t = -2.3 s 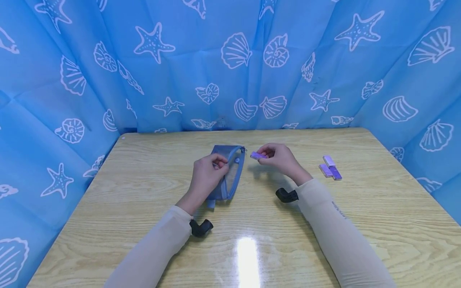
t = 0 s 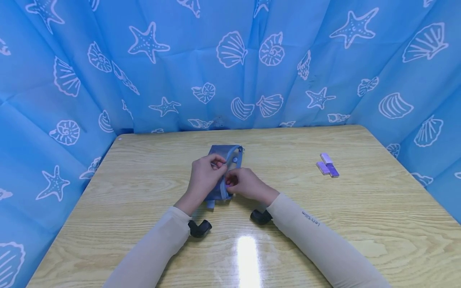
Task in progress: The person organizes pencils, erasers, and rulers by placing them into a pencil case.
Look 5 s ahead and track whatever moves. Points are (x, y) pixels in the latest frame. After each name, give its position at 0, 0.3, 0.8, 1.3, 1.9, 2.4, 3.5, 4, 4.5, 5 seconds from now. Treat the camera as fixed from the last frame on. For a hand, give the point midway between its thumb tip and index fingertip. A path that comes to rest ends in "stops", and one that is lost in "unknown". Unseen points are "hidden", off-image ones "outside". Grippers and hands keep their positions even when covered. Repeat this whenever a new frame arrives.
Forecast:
pale lilac eraser: (326, 158) (326, 158) (326, 158) (326, 158) (325, 157) (325, 158) (286, 151) (254, 167) (239, 181) (237, 183)
right hand: (231, 186) (240, 173) (313, 144) (341, 156) (332, 160) (332, 160) (291, 153) (262, 169) (248, 183) (246, 184)

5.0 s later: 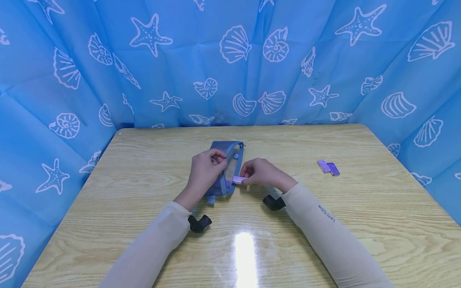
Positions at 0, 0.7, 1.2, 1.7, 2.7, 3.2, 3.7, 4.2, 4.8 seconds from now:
pale lilac eraser: (239, 180) (235, 184) (232, 184) stops
right hand: (247, 182) (242, 186) (238, 185) (236, 183) (238, 182) (284, 145) (333, 152) (326, 165) (325, 166)

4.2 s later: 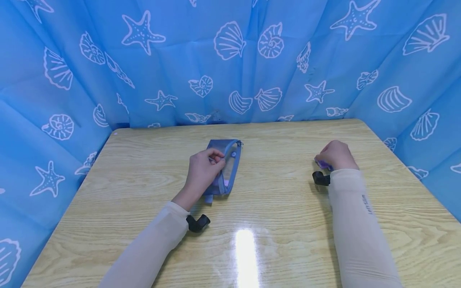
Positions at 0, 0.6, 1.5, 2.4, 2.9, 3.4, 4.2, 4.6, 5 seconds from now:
light purple eraser: (321, 163) (320, 164) (316, 145) (313, 142) (305, 139) (298, 139) (283, 139) (268, 145) (254, 153)
right hand: (323, 161) (322, 163) (320, 147) (315, 143) (308, 140) (302, 140) (288, 141) (274, 146) (260, 155)

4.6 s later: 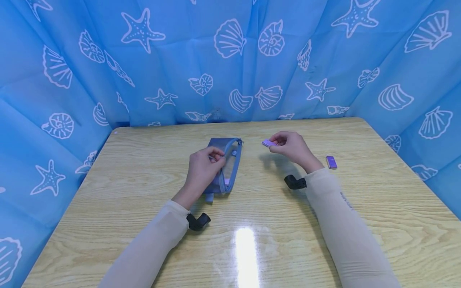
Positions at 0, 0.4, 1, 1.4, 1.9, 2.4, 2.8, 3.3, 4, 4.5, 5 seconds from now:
light purple eraser: (269, 144) (255, 152) (240, 164) (233, 170) (229, 173) stops
right hand: (275, 145) (261, 154) (246, 165) (238, 171) (234, 174) (233, 175) (234, 175) (234, 175) (235, 176) (251, 159) (325, 146)

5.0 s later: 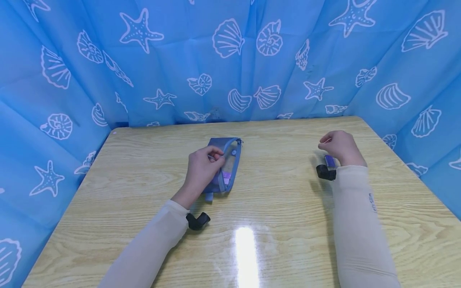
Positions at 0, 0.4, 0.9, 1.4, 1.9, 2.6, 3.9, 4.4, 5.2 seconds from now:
dark purple eraser: (330, 162) (331, 164) (325, 160) (317, 150) (296, 145) (266, 154) (238, 173) (234, 175) (232, 175)
right hand: (323, 145) (333, 162) (330, 162) (321, 153) (302, 147) (272, 156) (244, 175) (242, 176) (239, 177)

